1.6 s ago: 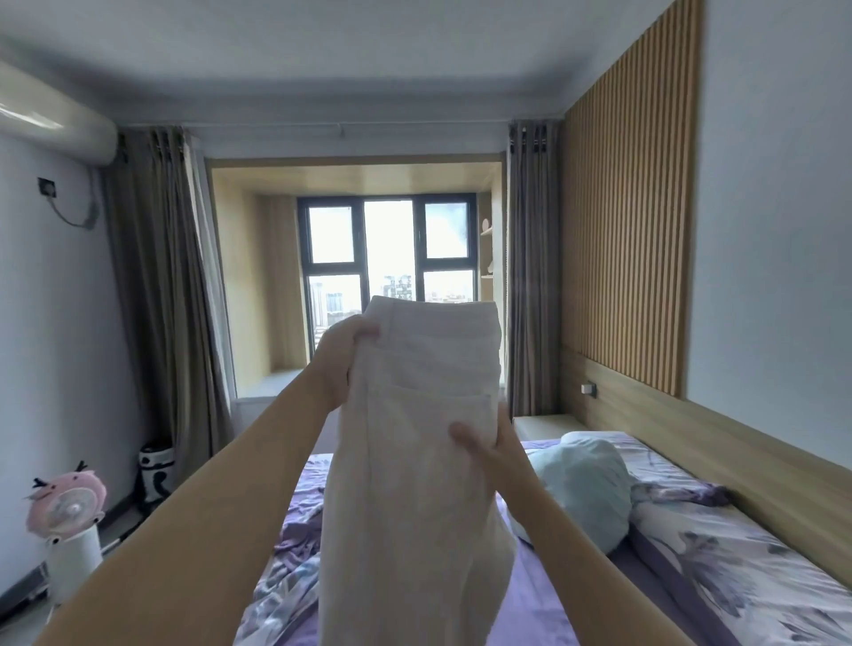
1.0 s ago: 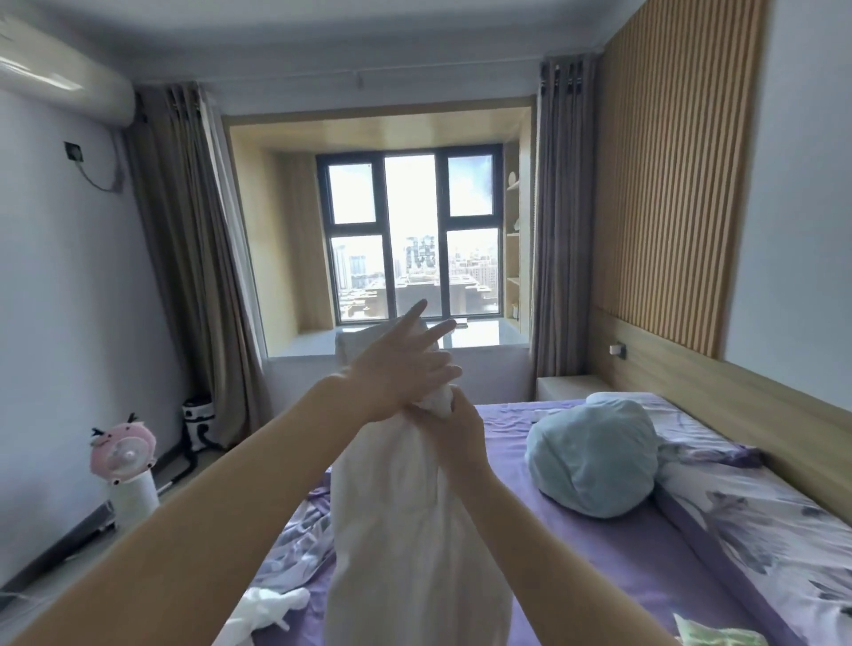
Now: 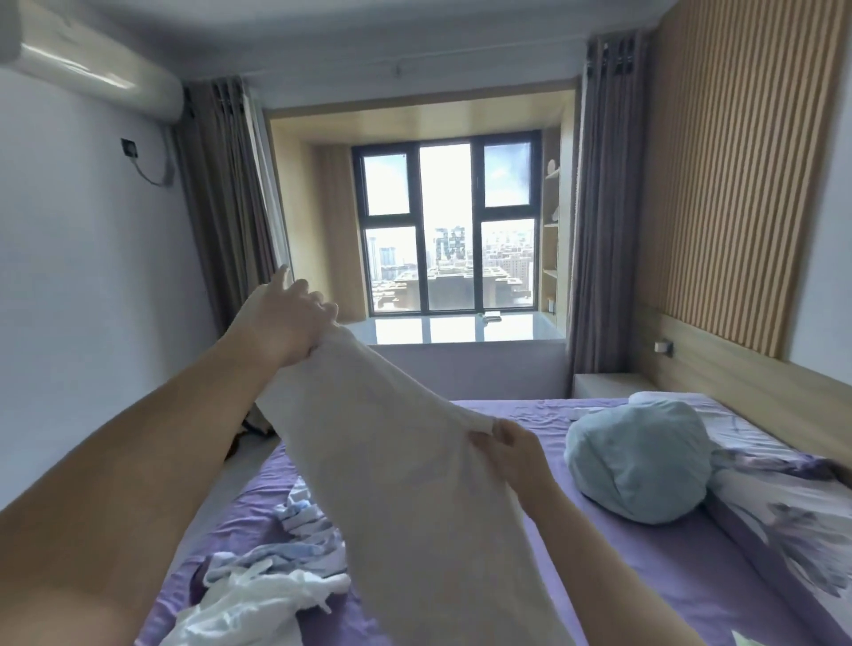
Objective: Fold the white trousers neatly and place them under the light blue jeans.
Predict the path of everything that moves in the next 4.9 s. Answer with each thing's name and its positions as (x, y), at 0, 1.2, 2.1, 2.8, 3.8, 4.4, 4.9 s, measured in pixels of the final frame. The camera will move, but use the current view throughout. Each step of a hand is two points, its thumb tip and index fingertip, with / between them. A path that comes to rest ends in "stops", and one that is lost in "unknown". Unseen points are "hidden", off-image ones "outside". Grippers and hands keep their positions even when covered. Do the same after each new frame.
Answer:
white trousers: (419, 499) outside outside outside outside outside outside
left hand: (309, 334)/(324, 312) outside outside outside outside outside outside
right hand: (471, 438)/(496, 451) outside outside outside outside outside outside

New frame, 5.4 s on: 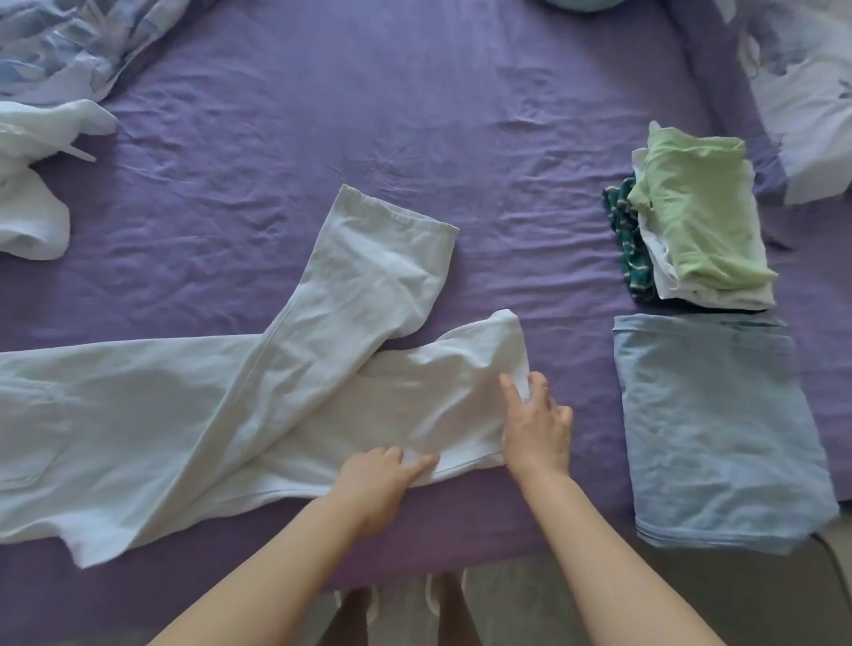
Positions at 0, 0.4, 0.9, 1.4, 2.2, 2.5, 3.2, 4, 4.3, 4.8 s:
white trousers: (240, 420) (240, 431) (224, 422) (229, 422) (252, 423) (258, 426) (253, 431) (240, 436) (246, 439) (253, 419)
left hand: (392, 480)/(436, 442) (413, 495)/(444, 461) (324, 309)/(286, 278) (348, 291)/(352, 278) (444, 455)/(494, 419) (435, 477)/(480, 428) (418, 485)/(415, 450) (341, 431)/(354, 353) (375, 353)/(370, 337) (401, 335)/(418, 326)
right hand: (518, 416)/(505, 368) (499, 410)/(489, 379) (495, 345)/(479, 338) (437, 353)/(431, 343) (601, 386)/(545, 378) (545, 419)/(560, 396) (526, 526)/(496, 481) (415, 358)/(391, 329) (441, 359)/(441, 350) (452, 345)/(457, 346)

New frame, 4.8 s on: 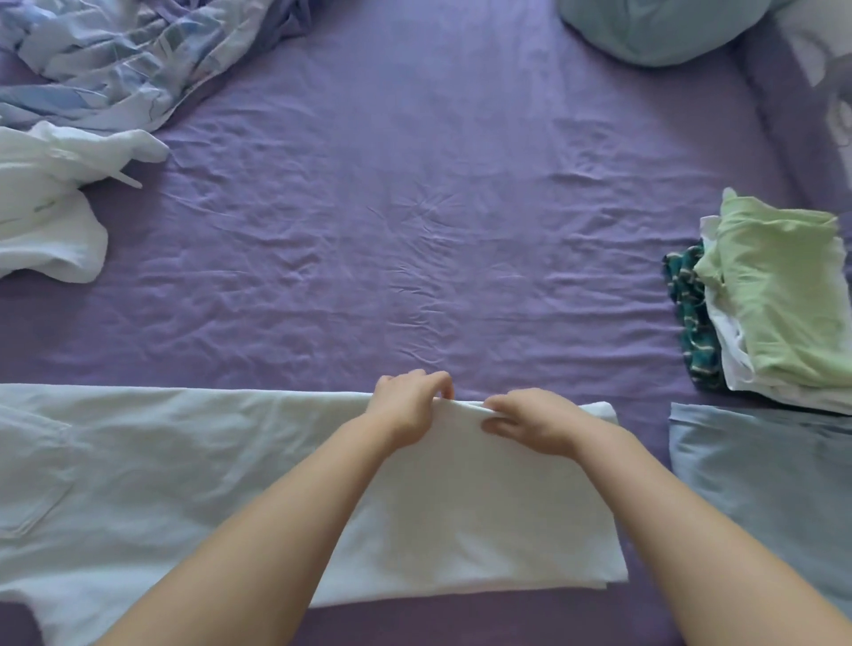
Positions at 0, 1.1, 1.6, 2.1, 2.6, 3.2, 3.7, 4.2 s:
white trousers: (260, 466) (279, 487) (318, 467) (318, 467) (318, 467) (229, 462) (203, 479) (293, 503)
left hand: (427, 401)/(446, 391) (538, 529)/(524, 448) (301, 565)/(288, 501) (145, 586)/(143, 520) (95, 497)/(98, 437) outside outside (55, 514)/(25, 415)
right hand: (483, 420)/(488, 420) (513, 457)/(492, 406) (409, 530)/(431, 468) (155, 545)/(181, 496) (103, 475)/(119, 426) outside/(24, 499) outside (45, 459)/(114, 429)

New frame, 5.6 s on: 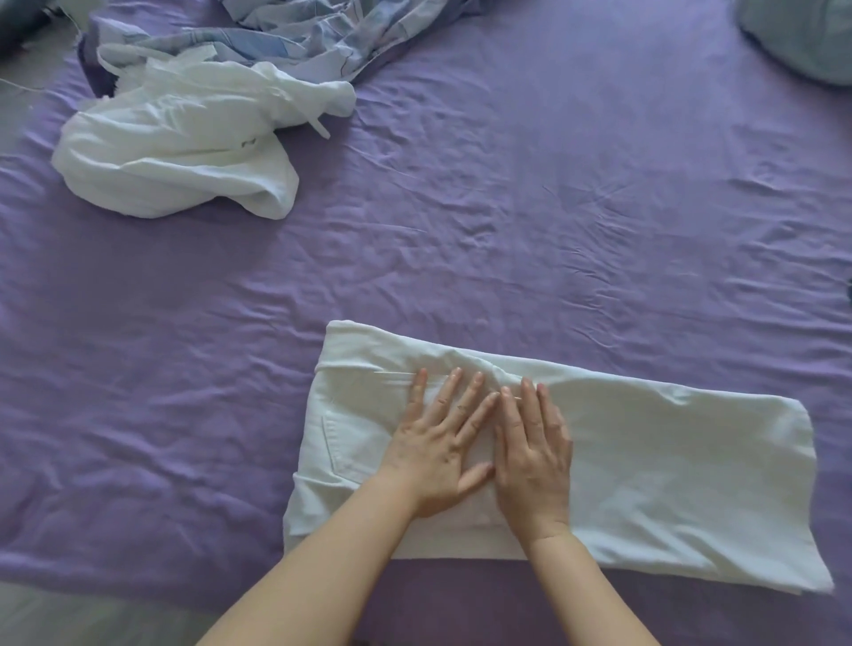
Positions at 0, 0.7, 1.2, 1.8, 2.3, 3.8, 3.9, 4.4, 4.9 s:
white trousers: (559, 466) (558, 469) (532, 472) (631, 485) (706, 508) (682, 486) (680, 487) (680, 487) (697, 483)
left hand: (488, 460)/(484, 394) (373, 437)/(355, 380) (342, 444)/(332, 383) (505, 434)/(481, 322) (662, 353)/(675, 357) (739, 451)/(724, 392) (736, 450)/(732, 385) (711, 474)/(695, 413) (640, 569)/(650, 474)
right hand: (502, 424)/(514, 385) (396, 479)/(406, 437) (348, 448)/(369, 393) (512, 402)/(487, 342) (655, 515)/(647, 441) (737, 550)/(727, 483) (733, 551)/(725, 484) (728, 435)/(726, 404) (596, 344)/(588, 347)

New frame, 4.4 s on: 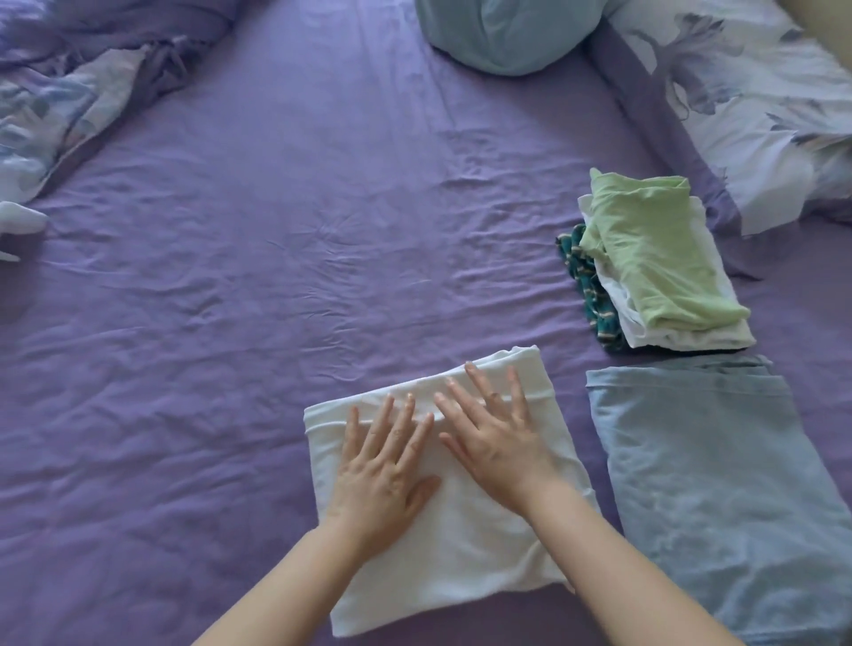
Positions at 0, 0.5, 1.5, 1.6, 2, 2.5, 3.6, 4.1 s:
white trousers: (446, 490) (458, 479) (442, 496) (442, 496) (442, 496) (443, 488) (447, 500) (757, 508)
left hand: (438, 477)/(425, 419) (395, 601)/(399, 495) (460, 453)/(460, 404) (465, 451)/(464, 394) (515, 417)/(515, 372) (410, 459)/(391, 406) (327, 504)/(328, 427) (606, 477)/(593, 369)
right hand: (442, 434)/(442, 402) (320, 386)/(327, 387) (475, 440)/(484, 397) (487, 460)/(497, 415) (484, 491)/(502, 444) (513, 460)/(566, 409) (545, 483)/(557, 416) outside

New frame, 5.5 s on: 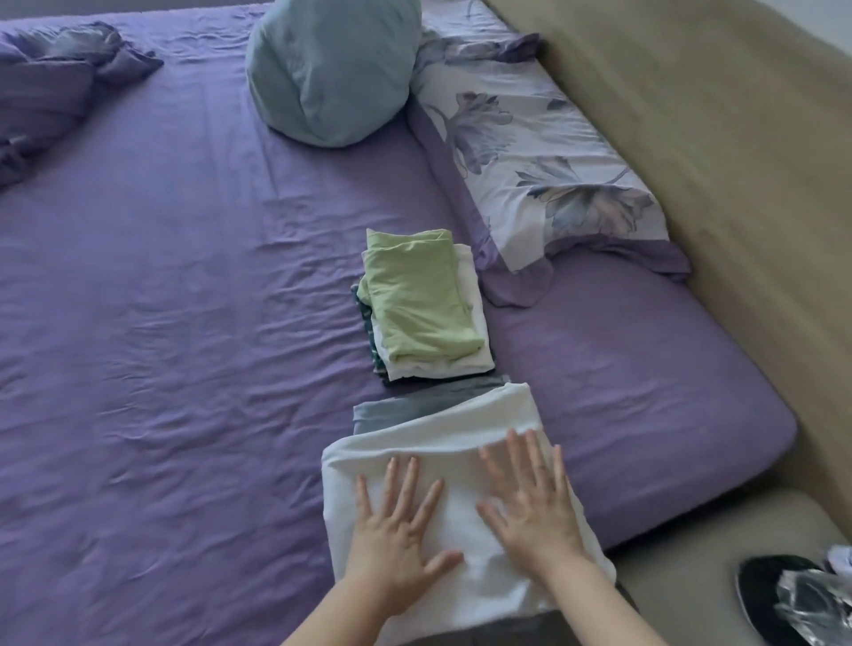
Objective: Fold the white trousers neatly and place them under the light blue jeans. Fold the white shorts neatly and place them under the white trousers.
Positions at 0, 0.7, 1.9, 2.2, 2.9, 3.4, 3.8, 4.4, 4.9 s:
left hand: (457, 552)/(428, 474) (354, 531)/(349, 490) outside outside outside outside outside unknown
right hand: (482, 501)/(492, 439) (411, 522)/(425, 464) outside outside outside outside outside unknown

